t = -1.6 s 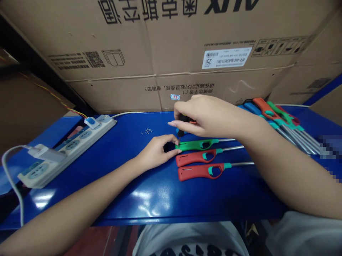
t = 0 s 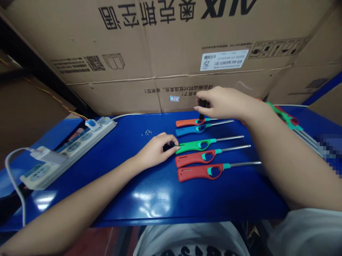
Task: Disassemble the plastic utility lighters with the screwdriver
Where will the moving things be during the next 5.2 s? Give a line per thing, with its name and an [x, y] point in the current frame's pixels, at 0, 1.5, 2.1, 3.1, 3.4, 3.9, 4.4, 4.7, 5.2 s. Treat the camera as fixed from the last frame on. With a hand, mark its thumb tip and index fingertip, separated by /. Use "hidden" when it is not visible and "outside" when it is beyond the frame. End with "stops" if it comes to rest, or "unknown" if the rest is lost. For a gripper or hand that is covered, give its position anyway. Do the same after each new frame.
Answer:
black and yellow screwdriver: [202, 112] [189, 114] [191, 114] [187, 115] [189, 113] [179, 116] stops
blue utility lighter: [199, 129] [205, 136] [206, 137] [205, 136] [192, 132] [186, 136] stops
left hand: [179, 148]/[178, 148] [148, 128]/[145, 130] [148, 130]/[146, 131] [151, 130]/[149, 130] [171, 140]/[172, 133] [178, 150]/[178, 132] [179, 150]/[180, 134] [179, 151]/[181, 135] [180, 153]/[181, 136]
right hand: [197, 109]/[200, 106] [185, 105]/[188, 103] [189, 103]/[191, 104] [180, 113]/[181, 114] [184, 115]/[184, 114] [171, 118]/[172, 115] [172, 117]/[172, 114] [174, 118]/[174, 115] [177, 118]/[171, 113]

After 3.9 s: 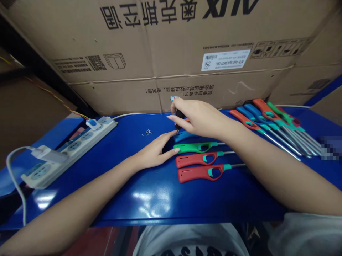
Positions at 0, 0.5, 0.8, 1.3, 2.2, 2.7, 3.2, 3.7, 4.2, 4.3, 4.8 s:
blue utility lighter: [187, 136] [185, 136] [186, 136] [186, 137] [188, 140] [196, 141] [198, 141] stops
left hand: [179, 151]/[179, 132] [180, 150]/[181, 135] [180, 151]/[181, 135] [180, 153]/[182, 136] [190, 183]/[185, 130] [189, 184]/[187, 132] [179, 155]/[181, 133] [172, 150]/[181, 136] [173, 152]/[183, 136] [172, 152]/[183, 136] [174, 150]/[182, 137]

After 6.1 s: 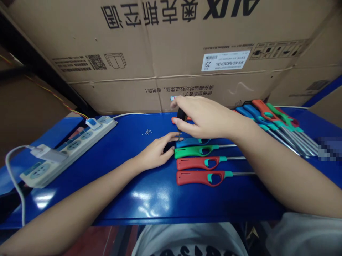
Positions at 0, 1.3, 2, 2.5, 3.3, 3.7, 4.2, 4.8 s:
black and yellow screwdriver: [181, 117] [176, 120] [176, 120] [205, 91] [215, 150] stops
blue utility lighter: [199, 142] [192, 141] [192, 141] [196, 139] [192, 134] [193, 134] [196, 136] [198, 139]
left hand: [175, 148]/[183, 136] [176, 146]/[173, 141] [176, 147]/[173, 144] [175, 144]/[172, 144] [178, 145]/[172, 145] [174, 144]/[171, 146] [172, 144]/[171, 143] [163, 123]/[157, 127]
right hand: [174, 120]/[173, 113] [174, 115]/[172, 114] [169, 123]/[170, 118] [189, 89]/[192, 92] [212, 176]/[197, 151] [208, 171]/[196, 149] [213, 179]/[196, 146] [216, 175]/[207, 156]

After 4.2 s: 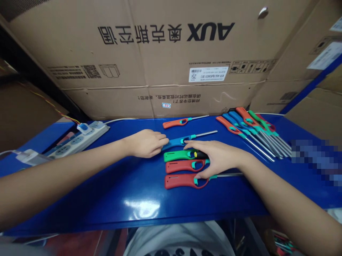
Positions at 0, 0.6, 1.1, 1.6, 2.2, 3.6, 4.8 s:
black and yellow screwdriver: [201, 155] [201, 154] [201, 154] [202, 156] [231, 123] [204, 119] [162, 141]
green utility lighter: [189, 154] [189, 154] [188, 152] [191, 147] [222, 109] hidden [219, 124]
blue utility lighter: [184, 140] [186, 143] [187, 145] hidden hidden hidden [223, 121]
orange utility lighter: [181, 122] [181, 122] [181, 122] [181, 122] [179, 133] [192, 162] [176, 163]
red utility lighter: [193, 166] [192, 165] [187, 161] [189, 156] [213, 115] hidden [210, 124]
red utility lighter: [194, 180] [193, 178] [191, 169] [193, 164] [214, 123] hidden [202, 122]
left hand: [162, 148]/[161, 148] [153, 128]/[148, 132] [140, 131]/[134, 133] [164, 128]/[165, 122] [164, 140]/[167, 135] [172, 168]/[176, 156] [169, 167]/[173, 159]
right hand: [198, 180]/[184, 150] [201, 176]/[194, 159] [200, 165]/[201, 159] [201, 161]/[201, 157] [222, 127]/[225, 123] [190, 111]/[193, 121] [155, 142]/[148, 137]

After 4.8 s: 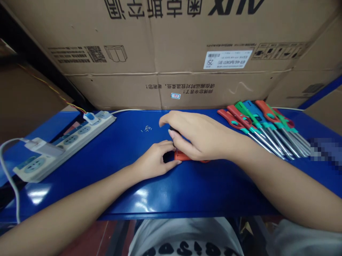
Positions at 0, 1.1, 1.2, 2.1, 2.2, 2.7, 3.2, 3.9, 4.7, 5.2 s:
black and yellow screwdriver: [177, 134] [181, 136] [181, 137] [182, 135] [182, 133] [181, 136] [184, 135] [182, 135] stops
orange utility lighter: [187, 157] [197, 157] [193, 158] [191, 157] [192, 158] [190, 157] [191, 157] [192, 159] [185, 157] [184, 157]
right hand: [170, 134]/[161, 128] [171, 141]/[175, 133] [177, 136]/[178, 133] [179, 137]/[171, 129] [175, 139]/[169, 123] [178, 135]/[172, 128] [179, 136]/[174, 132] [174, 144]/[174, 134] [172, 140]/[168, 127] [176, 139]/[173, 135]

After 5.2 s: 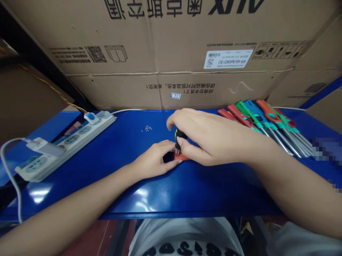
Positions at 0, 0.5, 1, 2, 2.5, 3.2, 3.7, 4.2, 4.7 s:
black and yellow screwdriver: [181, 137] [183, 137] [182, 136] [180, 132] [206, 108] [204, 143] stops
orange utility lighter: [184, 157] [190, 158] [195, 157] [185, 156] [202, 154] [198, 155] stops
left hand: [181, 160]/[180, 157] [180, 160]/[180, 157] [181, 160]/[180, 155] [180, 160]/[177, 157] [181, 160]/[178, 158] [180, 151]/[175, 155] [148, 127]/[144, 129] [141, 110]/[147, 115] [156, 124]/[159, 120]
right hand: [176, 139]/[172, 135] [176, 137]/[169, 131] [172, 139]/[174, 136] [176, 139]/[170, 127] [190, 104]/[200, 102] [197, 145]/[203, 147] stops

